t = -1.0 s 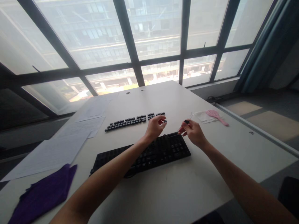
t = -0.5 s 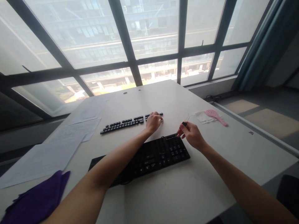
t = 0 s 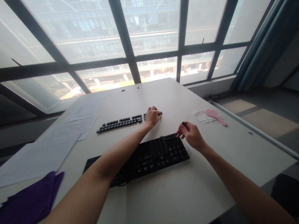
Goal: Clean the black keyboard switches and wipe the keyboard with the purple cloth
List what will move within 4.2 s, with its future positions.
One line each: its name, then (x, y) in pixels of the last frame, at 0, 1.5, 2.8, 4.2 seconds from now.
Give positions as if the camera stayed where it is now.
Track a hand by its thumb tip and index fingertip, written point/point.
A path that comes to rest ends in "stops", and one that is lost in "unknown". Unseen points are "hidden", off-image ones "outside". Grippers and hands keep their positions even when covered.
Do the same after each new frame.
wire keycap puller: (184, 124) (169, 131) (78, 180) (87, 164)
left hand: (161, 116)/(160, 115) (83, 178)/(88, 174) (80, 193)/(84, 185) (78, 184)/(82, 182)
right hand: (179, 124)/(180, 130) (163, 134)/(164, 135) (73, 188)/(74, 192) (77, 173)/(81, 175)

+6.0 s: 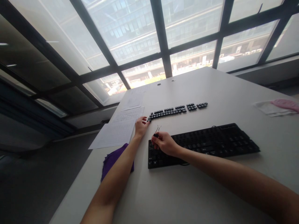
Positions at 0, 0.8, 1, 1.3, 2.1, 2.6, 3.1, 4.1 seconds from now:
wire keycap puller: (156, 135) (156, 135) (156, 135) (156, 135) (156, 137) (152, 144) (154, 142) (156, 138)
left hand: (149, 121)/(147, 118) (150, 121)/(148, 118) (150, 121)/(148, 118) (150, 122)/(148, 118) (150, 148)/(154, 148) (151, 151)/(154, 152) (155, 159)/(157, 158) (154, 149)/(153, 144)
right hand: (151, 138)/(154, 143) (151, 138)/(154, 143) (151, 138)/(154, 143) (151, 138)/(154, 142) (153, 142)/(156, 148) (152, 148)/(155, 153) (156, 156)/(151, 159) (153, 141)/(154, 145)

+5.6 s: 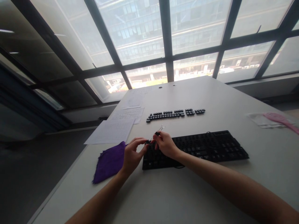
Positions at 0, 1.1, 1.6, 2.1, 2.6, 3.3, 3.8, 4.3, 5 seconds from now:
wire keycap puller: (157, 134) (158, 134) (157, 134) (158, 134) (158, 133) (156, 140) (158, 140) (161, 139) (161, 138)
black keycap: (148, 142) (150, 124) (152, 121) (151, 120) (151, 120) hidden hidden hidden hidden
left hand: (147, 145)/(147, 142) (150, 125)/(151, 124) (153, 121)/(153, 121) (152, 121)/(152, 120) (152, 121)/(152, 120) (153, 145)/(157, 142) (153, 153)/(157, 153) (158, 155)/(159, 151) (156, 151)/(155, 145)
right hand: (153, 135)/(154, 140) (153, 134)/(154, 141) (153, 135)/(154, 142) (153, 135)/(154, 143) (153, 135)/(155, 140) (154, 144)/(154, 146) (155, 156)/(154, 158) (157, 143)/(158, 148) (157, 142)/(158, 145)

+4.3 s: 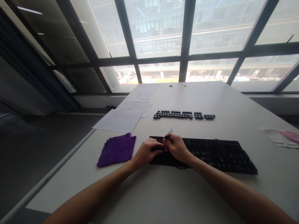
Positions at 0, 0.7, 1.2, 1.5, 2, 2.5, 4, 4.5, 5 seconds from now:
black keycap: hidden hidden hidden (159, 137) (162, 123) (161, 117) hidden hidden hidden
left hand: (162, 152)/(163, 148) (161, 147)/(161, 141) (161, 148)/(164, 146) (160, 139)/(160, 136) (162, 123)/(164, 123) (162, 118)/(163, 118) (160, 146)/(163, 148) (161, 151)/(163, 153) (165, 151)/(166, 147)
right hand: (163, 140)/(164, 145) (164, 139)/(163, 142) (164, 138)/(165, 143) (166, 135)/(166, 141) (164, 136)/(165, 142) (164, 137)/(165, 142) (162, 143)/(165, 148) (163, 148)/(163, 152) (166, 141)/(165, 145)

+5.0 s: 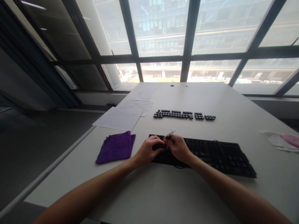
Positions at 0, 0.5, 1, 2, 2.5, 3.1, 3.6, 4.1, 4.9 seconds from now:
wire keycap puller: (168, 138) (169, 134) (167, 136) (171, 133) (170, 132) (175, 130) (168, 135) (170, 137) (173, 140)
left hand: (164, 150)/(166, 146) (162, 145)/(162, 142) (162, 145)/(161, 141) (165, 122)/(165, 122) (165, 117)/(165, 117) (162, 115)/(162, 112) (164, 141)/(167, 142) (164, 149)/(167, 150) (169, 148)/(170, 141)
right hand: (165, 140)/(164, 144) (166, 137)/(165, 141) (164, 139)/(163, 142) (167, 134)/(167, 139) (167, 134)/(167, 139) (170, 131)/(169, 134) (166, 139)/(166, 142) (167, 147)/(165, 151) (170, 141)/(167, 144)

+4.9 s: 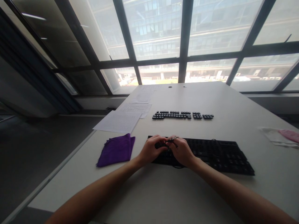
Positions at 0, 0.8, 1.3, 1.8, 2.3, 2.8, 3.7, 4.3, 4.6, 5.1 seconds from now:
wire keycap puller: (171, 141) (175, 134) (174, 133) (174, 134) (176, 132) (173, 136) (172, 141) (172, 140) (174, 138) (175, 136)
black keycap: hidden (160, 132) (166, 121) (165, 116) hidden hidden hidden hidden hidden hidden
left hand: (168, 148)/(168, 141) (161, 133)/(161, 130) (166, 122)/(167, 122) (166, 118)/(166, 118) (164, 119)/(166, 117) (166, 144)/(170, 146) (172, 153)/(168, 151) (171, 152)/(170, 151) (172, 149)/(172, 147) (169, 148)/(171, 142)
right hand: (168, 142)/(165, 144) (171, 134)/(171, 139) (170, 134)/(171, 140) (170, 135)/(171, 140) (172, 133)/(172, 137) (170, 140)/(171, 145) (169, 145)/(170, 149) (169, 144)/(170, 149) (172, 140)/(173, 146) (172, 137)/(172, 142)

